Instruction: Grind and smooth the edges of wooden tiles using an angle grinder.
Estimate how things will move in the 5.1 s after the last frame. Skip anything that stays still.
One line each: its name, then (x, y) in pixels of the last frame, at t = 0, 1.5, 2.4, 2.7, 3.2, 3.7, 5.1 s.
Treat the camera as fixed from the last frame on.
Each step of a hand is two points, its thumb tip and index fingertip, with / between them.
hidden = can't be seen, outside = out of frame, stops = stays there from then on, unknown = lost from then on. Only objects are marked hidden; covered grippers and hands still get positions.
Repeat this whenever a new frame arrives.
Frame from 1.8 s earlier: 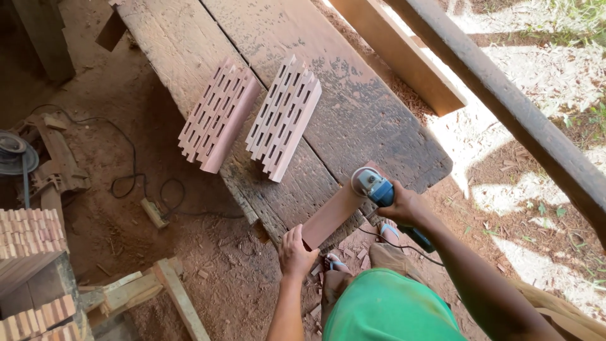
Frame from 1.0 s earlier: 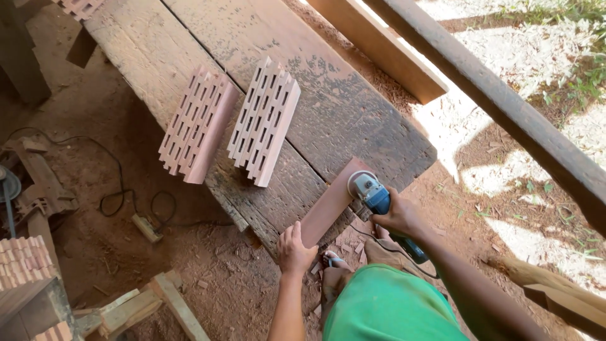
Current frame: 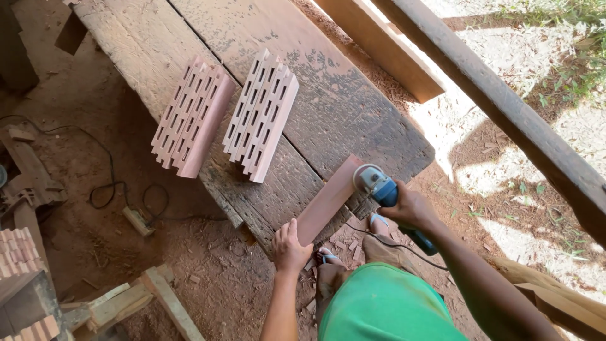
blue angle grinder: (385, 193) (390, 178) (395, 188) (406, 179) (399, 179) (392, 196) (381, 196)
reddish slotted wooden tile: (329, 200) (333, 199) (337, 195) (338, 198) (347, 198) (349, 202) (349, 190)
left hand: (310, 246)/(294, 221) (315, 243)/(299, 220) (317, 241)/(303, 219) (327, 247)/(299, 222) (329, 248)/(310, 226) (331, 250)/(312, 229) (332, 241)/(311, 219)
right hand: (374, 214)/(387, 185) (373, 197)/(389, 171) (380, 210)/(394, 184) (387, 203)/(406, 178) (385, 203)/(399, 179) (381, 219)/(391, 194) (371, 222)/(384, 195)

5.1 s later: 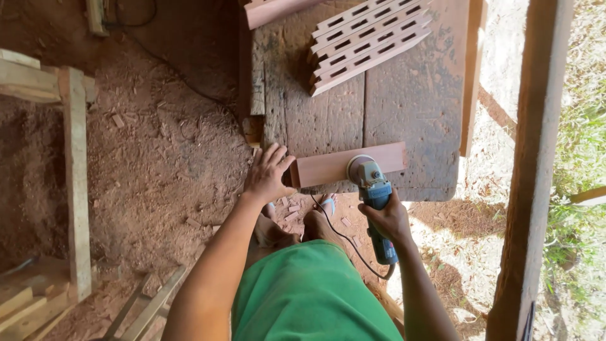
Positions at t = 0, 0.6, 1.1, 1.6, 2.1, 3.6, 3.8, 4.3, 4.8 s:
blue angle grinder: (377, 196) (337, 199) (404, 188) (378, 185) (341, 181) (437, 192) (411, 191) (363, 189) (406, 183)
reddish slotted wooden tile: (348, 165) (352, 158) (349, 161) (350, 161) (357, 157) (345, 170) (342, 165) (334, 157) (333, 151)
left hand: (294, 190)/(293, 157) (298, 183)/(299, 150) (296, 183)/(294, 149) (296, 182)/(295, 151) (301, 179)/(300, 147) (298, 201)/(296, 162) (292, 190)/(298, 159) (284, 179)/(290, 150) (282, 179)/(287, 146)
right hand: (353, 208)/(376, 195) (317, 213)/(340, 191) (372, 192)/(395, 190) (352, 191)/(374, 185) (318, 195)/(343, 179) (407, 190)/(424, 191) (383, 197)/(405, 193) (345, 200)/(366, 181) (381, 189)/(401, 182)

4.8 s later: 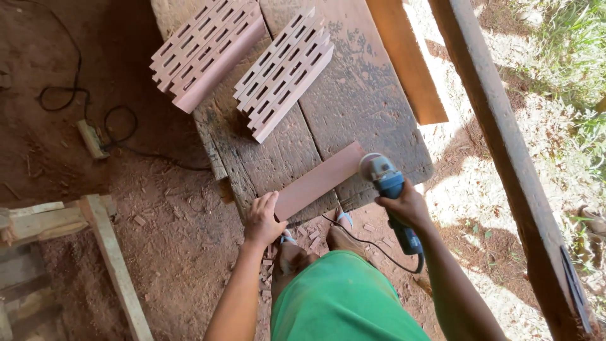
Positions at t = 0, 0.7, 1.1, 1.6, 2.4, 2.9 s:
blue angle grinder: (391, 187) (375, 182) (326, 195) (309, 206) (431, 178) (445, 222)
reddish slotted wooden tile: (319, 181) (323, 183) (322, 177) (318, 180) (329, 180) (320, 149)
left hand: (284, 224)/(276, 193) (290, 222)/(275, 196) (292, 216)/(275, 192) (287, 220)/(273, 194) (293, 223)/(263, 190) (272, 169)/(262, 162)
right hand: (367, 202)/(388, 187) (356, 200)/(378, 183) (311, 216)/(329, 186) (301, 225)/(314, 194) (412, 184)/(425, 176) (425, 226)/(438, 222)

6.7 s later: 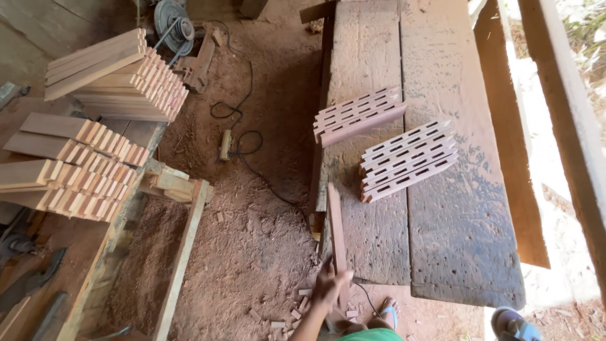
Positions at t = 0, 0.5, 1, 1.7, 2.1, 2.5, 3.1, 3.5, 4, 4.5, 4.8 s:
blue angle grinder: hidden hidden (510, 332) (472, 290) (455, 277) (437, 280) (402, 278) (412, 276) (442, 272) (483, 273) (491, 279)
reddish slotted wooden tile: (337, 242) (326, 256) (401, 260) (402, 254) (395, 262) (404, 257) (408, 253) stops
left hand: (353, 274)/(342, 247) (330, 282)/(338, 279) (362, 278)/(365, 244) (361, 279)/(352, 243) (353, 279)/(357, 251) (359, 280)/(360, 251) (364, 281)/(353, 242) (360, 283)/(358, 250) (356, 283)/(356, 253) (356, 285)/(354, 255) (359, 287)/(355, 252)

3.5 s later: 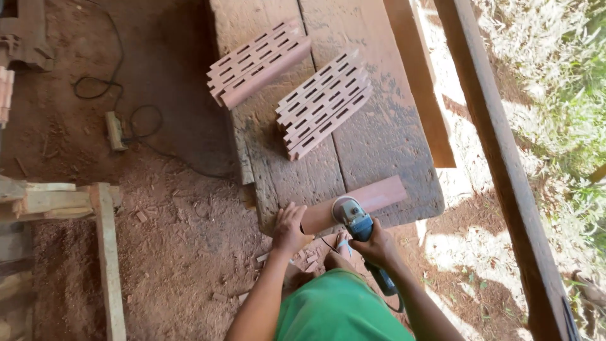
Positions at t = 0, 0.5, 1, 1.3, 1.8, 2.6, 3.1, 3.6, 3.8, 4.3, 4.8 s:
blue angle grinder: (361, 227) (389, 216) (426, 209) (433, 213) (397, 218) (353, 241) (423, 218) (411, 218) (389, 223) (343, 239) (419, 207)
right hand: (347, 244)/(364, 222) (371, 231)/(387, 212) (405, 219)/(424, 209) (407, 219)/(427, 217) (376, 233)/(398, 221) (336, 259)/(354, 230) (399, 230)/(418, 222) (389, 233)/(411, 223) (368, 240)/(389, 226) (327, 260)/(342, 229) (389, 217)/(412, 210)

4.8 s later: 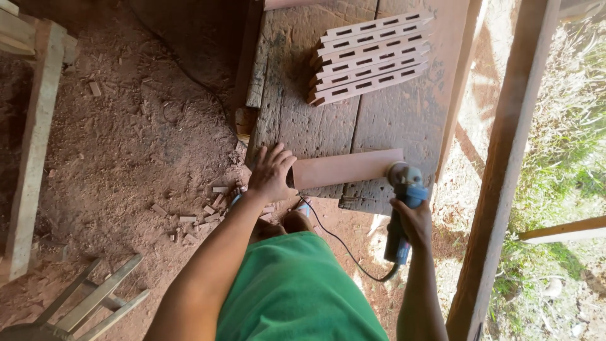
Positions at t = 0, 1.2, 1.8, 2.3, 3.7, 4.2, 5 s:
blue angle grinder: (410, 198) (335, 195) (362, 196) (406, 195) (310, 191) (376, 188) (363, 181)
reddish slotted wooden tile: (347, 169) (341, 157) (334, 162) (332, 163) (328, 161) (329, 163) (333, 172)
left hand: (294, 191)/(294, 159) (287, 180)/(293, 150) (279, 184)/(285, 154) (276, 186)/(285, 154) (271, 184)/(278, 146) (271, 181)/(279, 151) (282, 195)/(278, 163)
right hand: (379, 196)/(400, 197) (316, 204)/(337, 188) (344, 204)/(362, 190) (387, 194)/(402, 194) (299, 206)/(317, 184) (355, 196)/(376, 183) (342, 191)/(359, 178)

